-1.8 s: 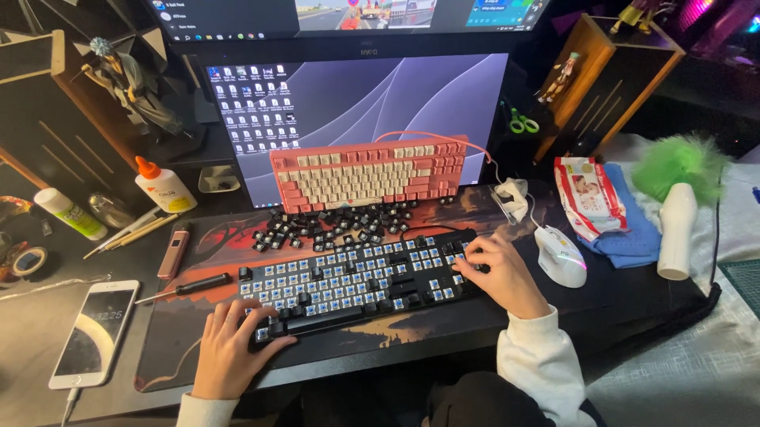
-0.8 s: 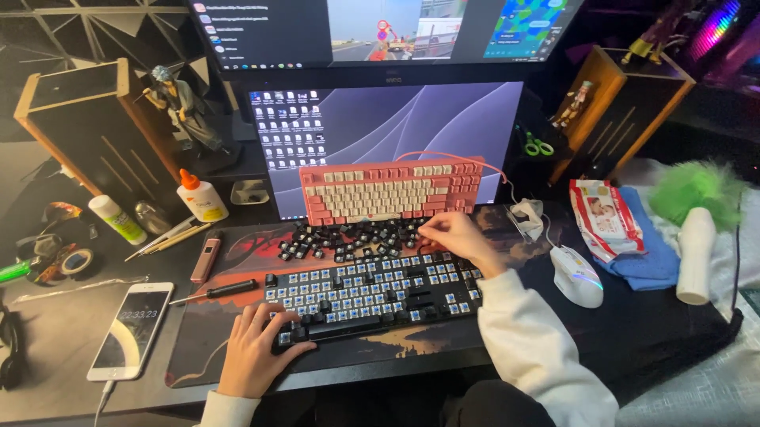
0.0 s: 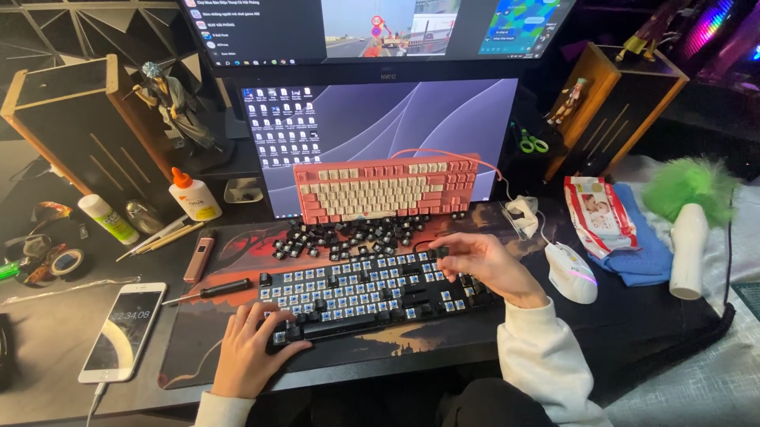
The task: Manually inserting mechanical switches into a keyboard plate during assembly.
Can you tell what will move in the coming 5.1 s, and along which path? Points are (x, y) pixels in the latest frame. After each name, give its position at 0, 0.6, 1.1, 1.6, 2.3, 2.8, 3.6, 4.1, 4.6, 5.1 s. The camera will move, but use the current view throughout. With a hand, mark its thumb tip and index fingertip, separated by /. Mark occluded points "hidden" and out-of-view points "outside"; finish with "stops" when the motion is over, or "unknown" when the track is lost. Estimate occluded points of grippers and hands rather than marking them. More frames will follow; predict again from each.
black keycap: (442, 250) (478, 272) (474, 277) (474, 275) hidden hidden hidden hidden hidden hidden
black keycap: hidden hidden hidden hidden hidden (443, 215) (376, 316) (358, 333) (368, 304) (373, 305)
left hand: (308, 343)/(291, 319) (307, 343)/(290, 317) (307, 343)/(290, 318) (307, 342)/(289, 318) (307, 341)/(290, 318) (308, 342)/(290, 318) (356, 350)/(344, 318) (350, 342)/(352, 316) (309, 314)/(302, 318) (307, 294)/(300, 273)
right hand: (444, 261)/(429, 249) (480, 279)/(475, 269) (477, 282)/(473, 277) (476, 282)/(475, 285) (458, 219)/(462, 216) (443, 217)/(440, 217) (381, 319)/(373, 319) (356, 349)/(360, 320) (368, 313)/(361, 302) (375, 311)/(366, 301)

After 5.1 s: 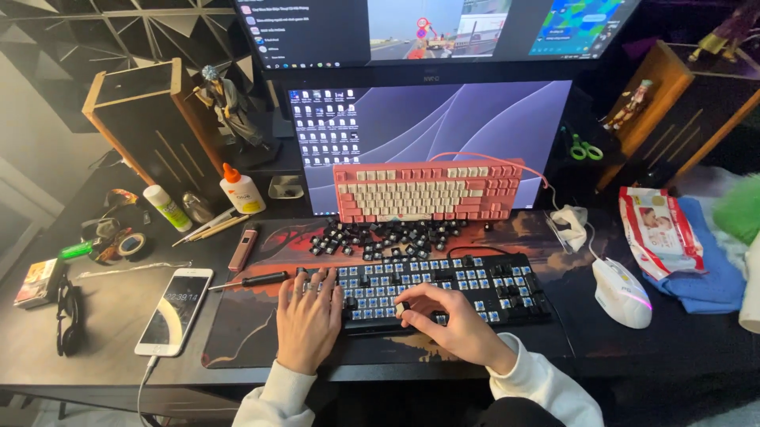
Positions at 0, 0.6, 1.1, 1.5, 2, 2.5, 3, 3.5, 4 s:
black keycap: (401, 308) (410, 263) (396, 263) (397, 264) (397, 268) (399, 271) hidden hidden hidden
black keycap: hidden hidden hidden hidden hidden hidden (392, 241) (381, 254) (379, 276)
left hand: (338, 291)/(332, 271) (354, 296)/(351, 264) (348, 301)/(343, 271) (331, 293)/(324, 266) (288, 274)/(301, 267) (294, 276)/(309, 274) (294, 279)/(310, 280) stops
right hand: (403, 315)/(395, 304) (406, 276)/(404, 262) (397, 272)/(395, 261) (401, 272)/(395, 260) (400, 273)/(400, 267) (403, 276)/(404, 273) (395, 248)/(389, 241) (389, 266)/(374, 238) (374, 295)/(366, 270)

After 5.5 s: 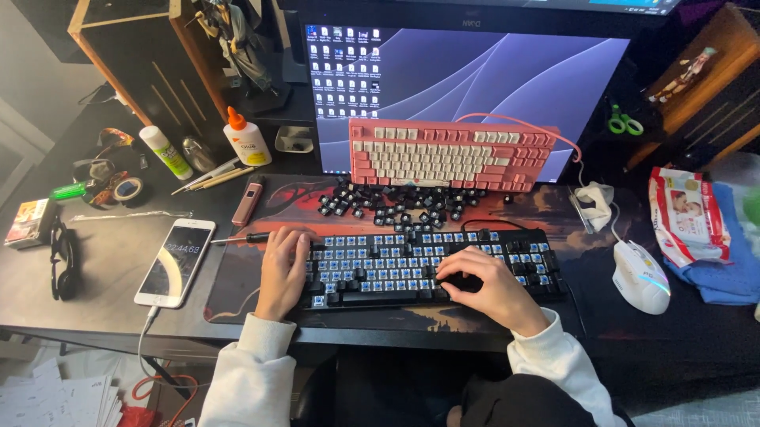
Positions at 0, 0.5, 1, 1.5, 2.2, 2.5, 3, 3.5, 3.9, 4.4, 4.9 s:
black keycap: hidden hidden hidden hidden hidden hidden (429, 209) (436, 222) (438, 231) (453, 231) (445, 246)
left hand: (303, 234)/(320, 242) (302, 234)/(320, 242) (303, 234)/(320, 242) (304, 234)/(321, 243) (300, 233)/(314, 236) (305, 238)/(310, 232) (317, 259)/(324, 235) (320, 261)/(332, 235) (320, 259)/(336, 241) (324, 257)/(338, 243) (325, 256)/(338, 243)
right hand: (442, 286)/(436, 279) (444, 287)/(439, 285) (440, 287)/(437, 284) (431, 287)/(428, 286) (426, 287)/(431, 290) (445, 230)/(435, 219) (433, 213)/(422, 198) (438, 238)/(429, 211) (434, 244)/(428, 216) (455, 237)/(446, 226) (452, 250)/(443, 235)

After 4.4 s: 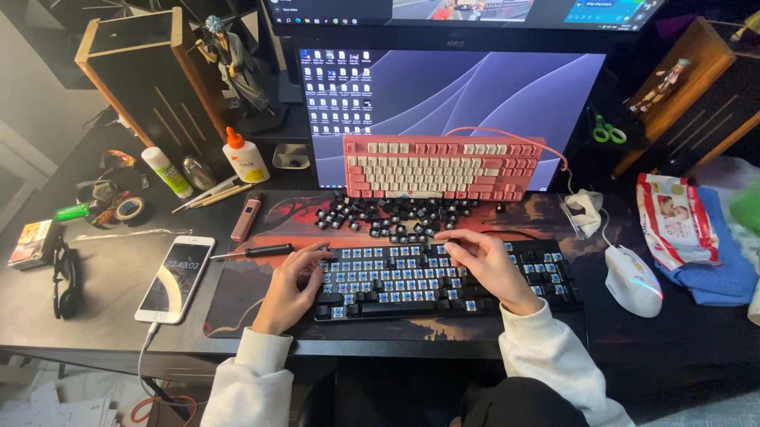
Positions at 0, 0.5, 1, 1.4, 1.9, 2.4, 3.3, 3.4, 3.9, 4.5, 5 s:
black keycap: (446, 241) (439, 255) (433, 269) (433, 271) (440, 259) (465, 250) (480, 243) (479, 244) (468, 251) (459, 256) (452, 258)
right hand: (448, 246)/(440, 236) (445, 259)/(436, 244) (436, 272)/(432, 266) (435, 274)/(430, 273) (440, 266)/(436, 256) (465, 260)/(469, 249) (481, 251)/(488, 240) (480, 252)/(487, 241) (468, 259)/(472, 248) (461, 265)/(461, 253) (454, 266)/(455, 255)

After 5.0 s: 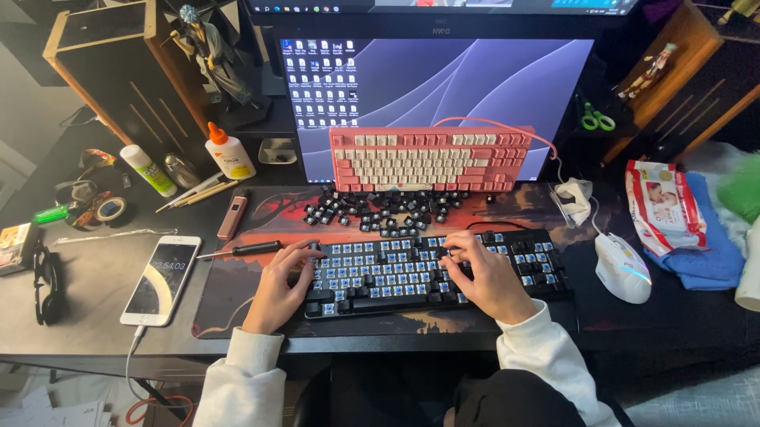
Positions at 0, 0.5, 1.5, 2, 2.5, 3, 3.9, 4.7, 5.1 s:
black keycap: (443, 251) (437, 253) (412, 265) (413, 261) hidden hidden hidden hidden hidden
black keycap: hidden hidden hidden hidden hidden hidden (414, 220) (484, 205) (506, 247)
right hand: (445, 259)/(445, 248) (440, 262)/(441, 249) (415, 267)/(412, 264) (416, 273)/(420, 278) (424, 216)/(417, 210) (413, 222)/(407, 209) (419, 234)/(404, 213) (482, 215)/(481, 196) (507, 255)/(502, 240)

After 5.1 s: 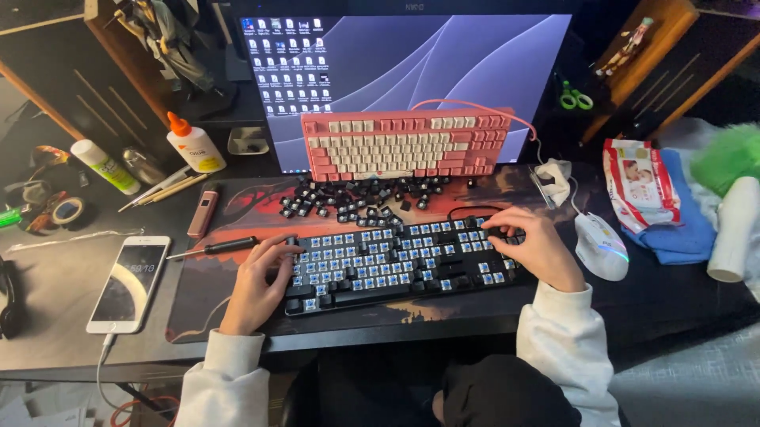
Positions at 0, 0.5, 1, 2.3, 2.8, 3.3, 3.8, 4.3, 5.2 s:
black keycap: hidden hidden hidden (420, 209) (431, 213) (444, 218) (492, 227) (489, 233) hidden
right hand: (490, 239)/(484, 225) (493, 246)/(489, 242) (489, 246)/(493, 249) (430, 208)/(412, 198) (424, 224)/(421, 201) (438, 225)/(433, 210) (495, 234)/(489, 220) (494, 233)/(488, 228) (465, 202)/(468, 185)

